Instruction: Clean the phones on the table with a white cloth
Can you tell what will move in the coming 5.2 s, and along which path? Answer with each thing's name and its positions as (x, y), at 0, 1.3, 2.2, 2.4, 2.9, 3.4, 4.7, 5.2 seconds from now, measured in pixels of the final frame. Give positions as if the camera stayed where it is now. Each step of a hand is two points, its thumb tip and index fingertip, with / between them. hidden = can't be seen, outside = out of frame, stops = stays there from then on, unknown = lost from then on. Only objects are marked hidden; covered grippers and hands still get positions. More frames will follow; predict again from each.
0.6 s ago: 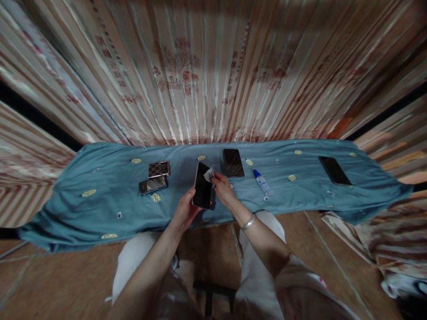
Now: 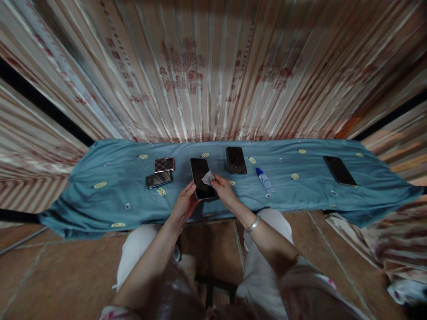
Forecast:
pale lavender smartphone: (202, 179) (212, 185) (201, 186) (203, 188) (206, 189) (208, 190) (211, 189) (213, 184)
white cleaning cloth: (208, 179) (226, 181) (222, 172) (207, 181) (203, 188) (213, 168) (215, 173) (211, 170)
left hand: (199, 185)/(200, 180) (209, 202)/(201, 172) (193, 180)/(209, 185) (194, 180)/(211, 182) (198, 183)/(211, 182) (201, 183)/(214, 184) (208, 182)/(218, 189) (206, 178)/(214, 179)
right hand: (209, 181)/(205, 177) (227, 183)/(224, 182) (226, 175)/(218, 169) (213, 188)/(206, 173) (208, 193)/(197, 181) (217, 178)/(208, 166) (221, 179)/(213, 171) (217, 181)/(208, 169)

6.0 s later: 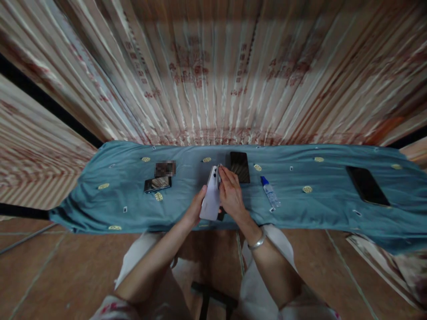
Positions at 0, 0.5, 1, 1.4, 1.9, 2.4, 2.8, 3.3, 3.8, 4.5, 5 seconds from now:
pale lavender smartphone: (211, 194) (207, 179) (192, 178) (200, 183) (212, 194) (215, 200) (211, 194) (204, 185) (201, 184) stops
white cleaning cloth: (219, 174) (200, 193) (200, 192) (208, 182) (220, 175) (214, 175) (220, 177) (211, 182) (203, 197) stops
left hand: (206, 186)/(219, 192) (198, 182)/(209, 178) (183, 176)/(202, 172) (192, 179)/(204, 174) (205, 186)/(218, 186) (210, 192)/(224, 195) (204, 187)/(218, 188) (195, 180)/(207, 177) unknown
right hand: (223, 182)/(216, 168) (204, 198)/(196, 187) (206, 199)/(196, 188) (212, 191)/(207, 177) (223, 181)/(217, 169) (220, 181)/(211, 169) (224, 179)/(216, 169) (214, 185)/(210, 175) (208, 199)/(200, 187) (201, 204)/(196, 197) (202, 199)/(200, 192)

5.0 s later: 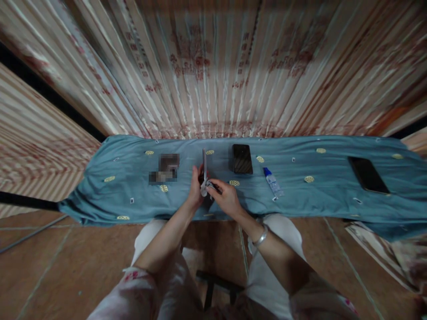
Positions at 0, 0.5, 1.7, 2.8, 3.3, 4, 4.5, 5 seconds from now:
pale lavender smartphone: (204, 172) (218, 179) (245, 161) (244, 157) (243, 157) (242, 157) stops
white cleaning cloth: (206, 188) (221, 174) (255, 187) (251, 177) (251, 176) (250, 177) (262, 175) (251, 147)
left hand: (195, 165)/(207, 165) (210, 173)/(215, 169) (237, 165)/(234, 163) (239, 174)/(237, 159) (237, 174)/(238, 161) (237, 173)/(237, 163) (238, 173)/(237, 160) (241, 174)/(233, 159)
right hand: (207, 188)/(205, 182) (221, 172)/(219, 172) (257, 179)/(255, 181) (252, 171)/(251, 179) (252, 171)/(252, 179) (251, 172)/(251, 179) (265, 171)/(261, 175) (254, 148)/(250, 141)

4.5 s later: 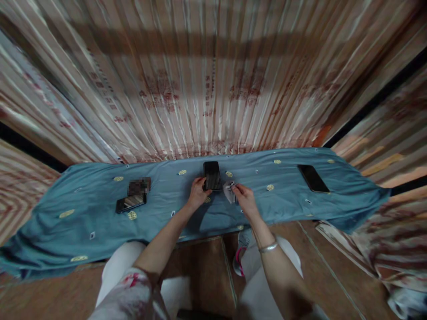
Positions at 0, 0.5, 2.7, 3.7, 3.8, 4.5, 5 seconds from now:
white cleaning cloth: (229, 191) (219, 166) (218, 194) (192, 211) (189, 212) (178, 216) (169, 212)
small spray bottle with blue cap: (238, 191) (238, 191) (238, 191) (240, 192) (242, 192) (194, 212) (183, 212)
left hand: (210, 191)/(208, 179) (213, 192)/(206, 178) (212, 192)/(202, 176) (190, 205)/(194, 201) (191, 208)/(193, 203) (168, 208)/(178, 208) (158, 204)/(169, 202)
right hand: (231, 187)/(229, 191) (222, 166)/(218, 161) (221, 195)/(214, 192) (234, 191)/(237, 188) (237, 191)/(238, 191) (193, 201)/(185, 205) (178, 213)/(176, 198)

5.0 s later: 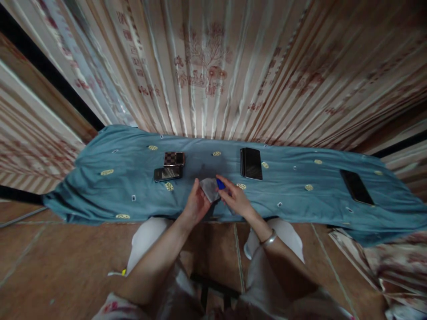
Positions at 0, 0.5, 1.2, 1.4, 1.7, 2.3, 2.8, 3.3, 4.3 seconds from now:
white cleaning cloth: (209, 188) (208, 188) (208, 189) (208, 188) (208, 188) (210, 189) (207, 198) (211, 204) (209, 194)
small spray bottle with blue cap: (225, 191) (222, 193) (222, 193) (221, 192) (222, 191) (229, 189) (237, 191) (273, 180) (277, 188)
left hand: (198, 178)/(212, 179) (197, 178)/(210, 179) (197, 179)/(211, 180) (198, 179)/(211, 180) (197, 178)/(211, 179) (196, 178)/(211, 179) (197, 188)/(206, 187) (202, 193)/(211, 192) (174, 185)/(168, 174)
right hand: (219, 191)/(215, 176) (218, 192)/(212, 180) (218, 191)/(213, 180) (218, 191)/(213, 179) (219, 190)/(213, 179) (225, 189)/(222, 175) (235, 191)/(233, 180) (265, 177)/(269, 168) (216, 191)/(210, 190)

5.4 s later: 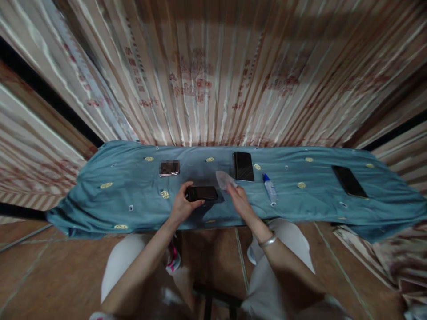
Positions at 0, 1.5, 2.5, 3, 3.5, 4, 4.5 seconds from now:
white cleaning cloth: (225, 180) (196, 199) (209, 189) (214, 188) (211, 185) (202, 188) (201, 192)
small black phone: (202, 193) (201, 187) (206, 193) (208, 194) (206, 192) (199, 183) (196, 182)
left hand: (204, 200)/(195, 184) (197, 184)/(203, 188) (210, 193)/(212, 188) (209, 193)/(210, 186) (204, 184)/(208, 186) (195, 177)/(202, 176) (194, 176)/(201, 175)
right hand: (225, 184)/(219, 181) (196, 222)/(197, 193) (215, 193)/(208, 181) (218, 187)/(211, 180) (216, 183)/(212, 175) (208, 191)/(206, 181) (207, 196)/(202, 186)

